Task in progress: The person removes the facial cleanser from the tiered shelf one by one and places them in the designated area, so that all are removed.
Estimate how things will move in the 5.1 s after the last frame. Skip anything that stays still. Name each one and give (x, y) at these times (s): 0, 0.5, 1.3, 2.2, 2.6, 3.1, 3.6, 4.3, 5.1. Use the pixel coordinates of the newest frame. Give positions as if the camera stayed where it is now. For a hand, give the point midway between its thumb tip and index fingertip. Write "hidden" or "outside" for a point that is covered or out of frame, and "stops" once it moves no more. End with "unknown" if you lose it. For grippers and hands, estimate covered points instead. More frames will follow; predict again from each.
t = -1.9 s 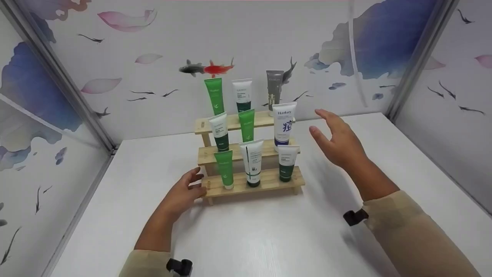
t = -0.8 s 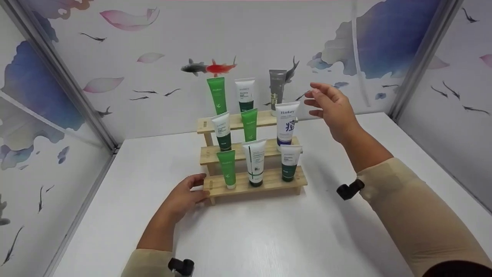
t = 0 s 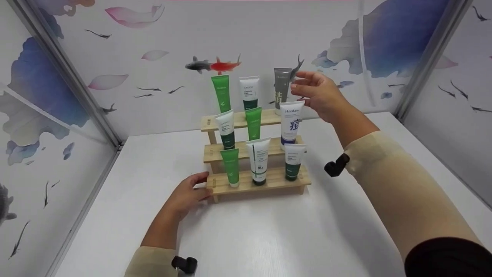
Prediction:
gray cleanser tube: (282, 85) (282, 86) (286, 86) (319, 102) (321, 125) (320, 142) (319, 149) (316, 157) (316, 157)
right hand: (296, 82) (293, 74) (293, 74) (327, 86) (329, 108) (326, 123) (324, 131) (321, 141) (324, 142)

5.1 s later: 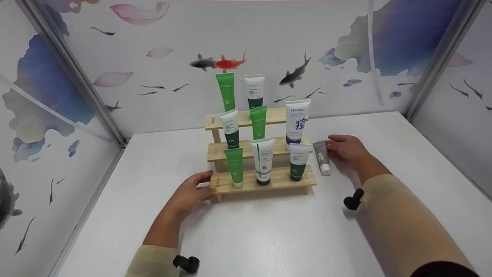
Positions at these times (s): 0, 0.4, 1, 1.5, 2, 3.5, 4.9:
white and dark green cleanser tube: (254, 92) (254, 92) (254, 92) (254, 92) (254, 92) (254, 92) (293, 83)
right hand: (330, 142) (333, 138) (333, 127) (330, 113) (322, 94) (264, 75) (302, 72)

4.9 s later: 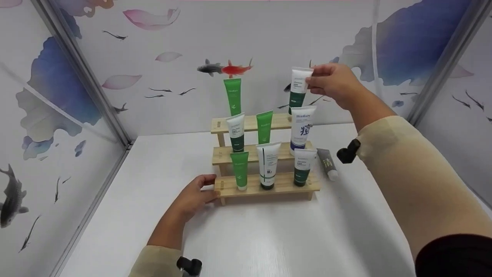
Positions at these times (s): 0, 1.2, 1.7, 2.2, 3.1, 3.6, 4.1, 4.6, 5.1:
white and dark green cleanser tube: (298, 90) (348, 134) (348, 152) (345, 157) (341, 162) stops
right hand: (308, 79) (356, 118) (355, 137) (351, 142) (347, 148) (351, 147) (349, 141) (339, 132) (333, 120)

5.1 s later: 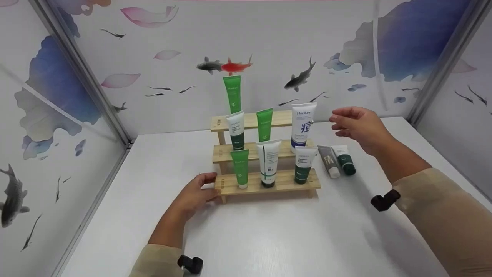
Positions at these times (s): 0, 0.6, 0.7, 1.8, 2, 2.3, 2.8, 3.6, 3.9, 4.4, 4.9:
bright green cleanser tube: (234, 95) (234, 95) (234, 95) (234, 95) (234, 95) (234, 95) (234, 95) (251, 82) (273, 77) (317, 82) (349, 105)
right hand: (334, 117) (323, 97) (321, 95) (268, 69) (260, 68) (249, 73) (240, 83) (258, 68) (282, 64) (326, 70) (358, 91)

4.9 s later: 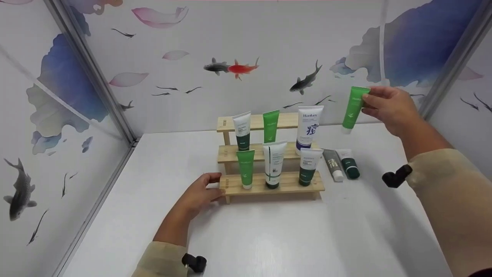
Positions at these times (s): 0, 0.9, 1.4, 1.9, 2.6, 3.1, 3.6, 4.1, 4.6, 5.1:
bright green cleanser tube: (354, 109) (371, 152) (368, 159) (367, 165) stops
right hand: (363, 95) (379, 136) (375, 142) (372, 150) (373, 152) (377, 150) (368, 143) (351, 134) (337, 129) (323, 126)

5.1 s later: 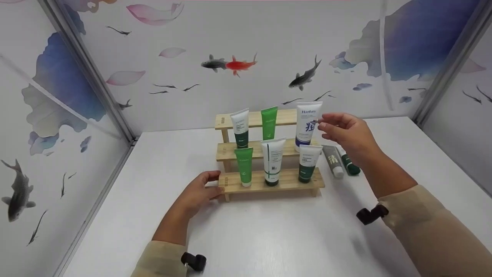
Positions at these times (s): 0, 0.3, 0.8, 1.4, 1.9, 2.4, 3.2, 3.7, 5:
white cleanser tube with blue print: (307, 124) (307, 124) (307, 124) (316, 123) (343, 126) (368, 137) (395, 148) (390, 153) (387, 159)
right hand: (323, 122) (318, 117) (313, 113) (323, 111) (350, 114) (375, 123) (402, 130) (397, 136) (398, 144)

